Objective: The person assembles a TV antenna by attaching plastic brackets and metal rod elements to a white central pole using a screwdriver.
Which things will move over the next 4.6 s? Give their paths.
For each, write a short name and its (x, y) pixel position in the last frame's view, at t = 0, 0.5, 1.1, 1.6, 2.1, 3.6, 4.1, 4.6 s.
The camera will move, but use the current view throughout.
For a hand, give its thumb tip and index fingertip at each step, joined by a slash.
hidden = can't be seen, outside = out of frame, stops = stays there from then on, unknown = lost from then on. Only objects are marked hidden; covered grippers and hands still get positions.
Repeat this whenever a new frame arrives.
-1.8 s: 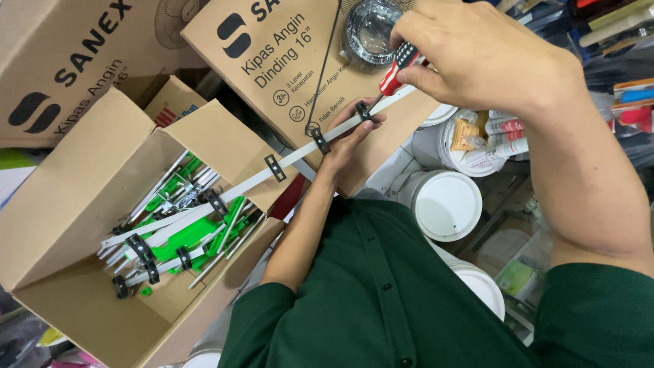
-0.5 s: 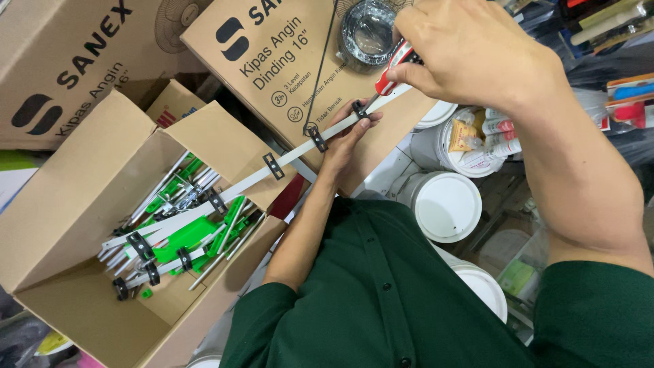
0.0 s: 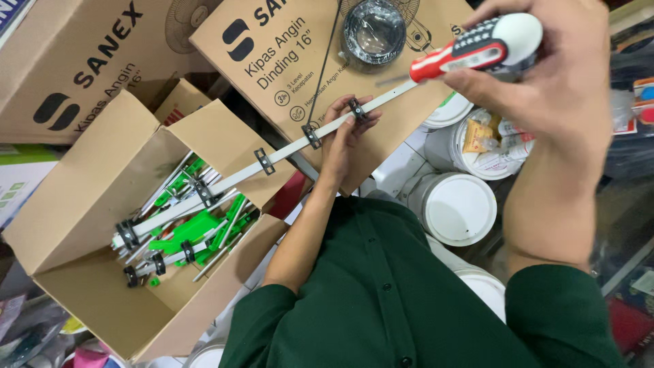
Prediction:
white antenna pole with black brackets: (335, 124) (339, 128) (341, 133) (343, 135) (343, 138) (337, 138) (337, 137) (335, 133)
stars-and-stripes screwdriver: (460, 57) (432, 121) (424, 137) (428, 138) (425, 138) (434, 143) (438, 131) (433, 118)
left hand: (351, 116)/(351, 97) (346, 117)/(353, 99) (342, 122)/(354, 107) (349, 125)/(357, 117) (360, 131)/(360, 118) (353, 132)/(353, 123) (353, 131)/(354, 123) (353, 127)/(355, 122)
right hand: (454, 75)/(483, 31) (410, 127)/(413, 109) (405, 134)/(409, 115) (408, 135)/(413, 116) (402, 132)/(411, 123) (459, 153)/(474, 135) (465, 146)/(483, 121) (443, 124)/(466, 103)

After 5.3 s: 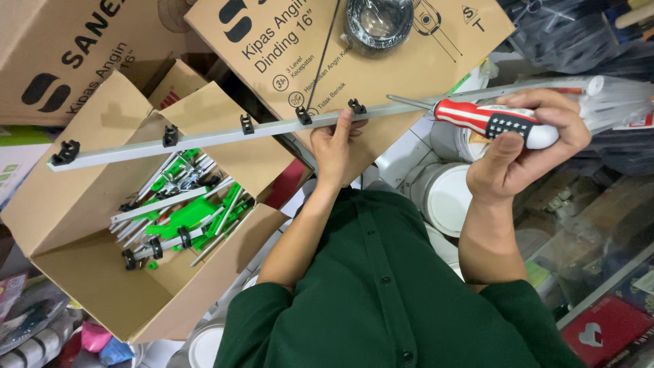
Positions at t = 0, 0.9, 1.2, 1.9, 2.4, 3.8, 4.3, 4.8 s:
stars-and-stripes screwdriver: (475, 119) (474, 121) (472, 121) (470, 120) (469, 119) (461, 116) (466, 116) (468, 115)
left hand: (348, 111)/(354, 113) (340, 112)/(351, 115) (337, 113)/(348, 114) stops
right hand: (511, 140)/(543, 111) (513, 142)/(540, 115) (511, 141)/(538, 113) (510, 138)/(537, 111) (508, 136)/(536, 108) (498, 132)/(526, 106) stops

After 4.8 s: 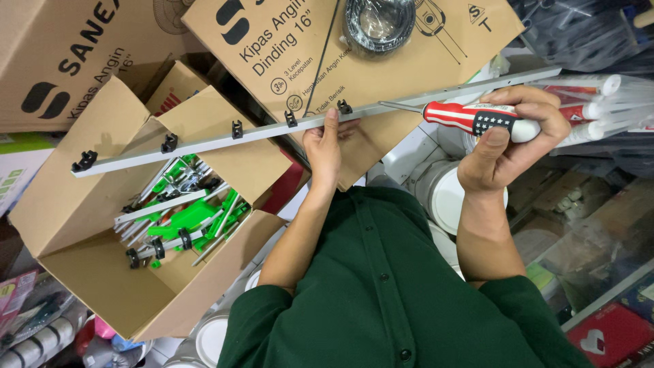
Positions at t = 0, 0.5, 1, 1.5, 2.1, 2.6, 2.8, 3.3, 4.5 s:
white antenna pole with black brackets: (318, 121) (326, 122) (331, 124) (331, 126) stops
stars-and-stripes screwdriver: (461, 117) (451, 121) (429, 126) (416, 111) (385, 115) (377, 117) (380, 115) (390, 111) (417, 120)
left hand: (331, 110)/(343, 113) (342, 116)/(347, 109) (346, 119)/(351, 109) (346, 121)/(351, 111) (347, 122)/(352, 113) (349, 123)/(351, 114) (348, 122)/(350, 114) (357, 126)/(359, 111) (355, 125)/(359, 109)
right hand: (496, 134)/(524, 108) (490, 141)/(518, 112) (459, 142)/(485, 116) (417, 114)/(448, 90) (402, 136)/(392, 107) (383, 137)/(378, 103) (384, 134)/(389, 102) (396, 126)/(397, 94) (426, 115)/(452, 97)

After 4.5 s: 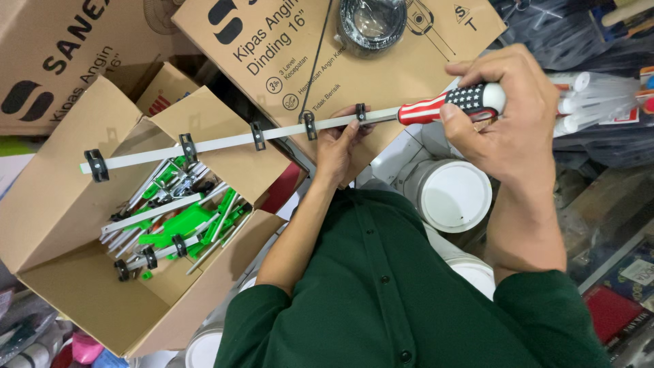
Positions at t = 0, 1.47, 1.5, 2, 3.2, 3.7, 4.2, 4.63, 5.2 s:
stars-and-stripes screwdriver: (434, 108) hidden hidden (404, 133) (423, 118) (418, 120) (419, 115) (419, 121) (409, 121)
right hand: (443, 103)/(469, 84) (363, 127)/(369, 102) (363, 127)/(369, 102) (376, 131)/(387, 98) (455, 101)/(462, 101) (439, 110)/(448, 101) (429, 127)/(430, 103) (426, 139)/(427, 112) (422, 146)/(415, 113)

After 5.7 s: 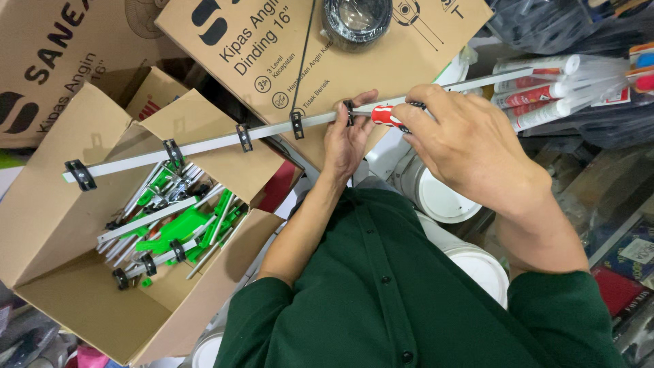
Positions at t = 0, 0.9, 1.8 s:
right hand: (407, 140)/(398, 112) (400, 135)/(409, 103) (405, 138)/(407, 106)

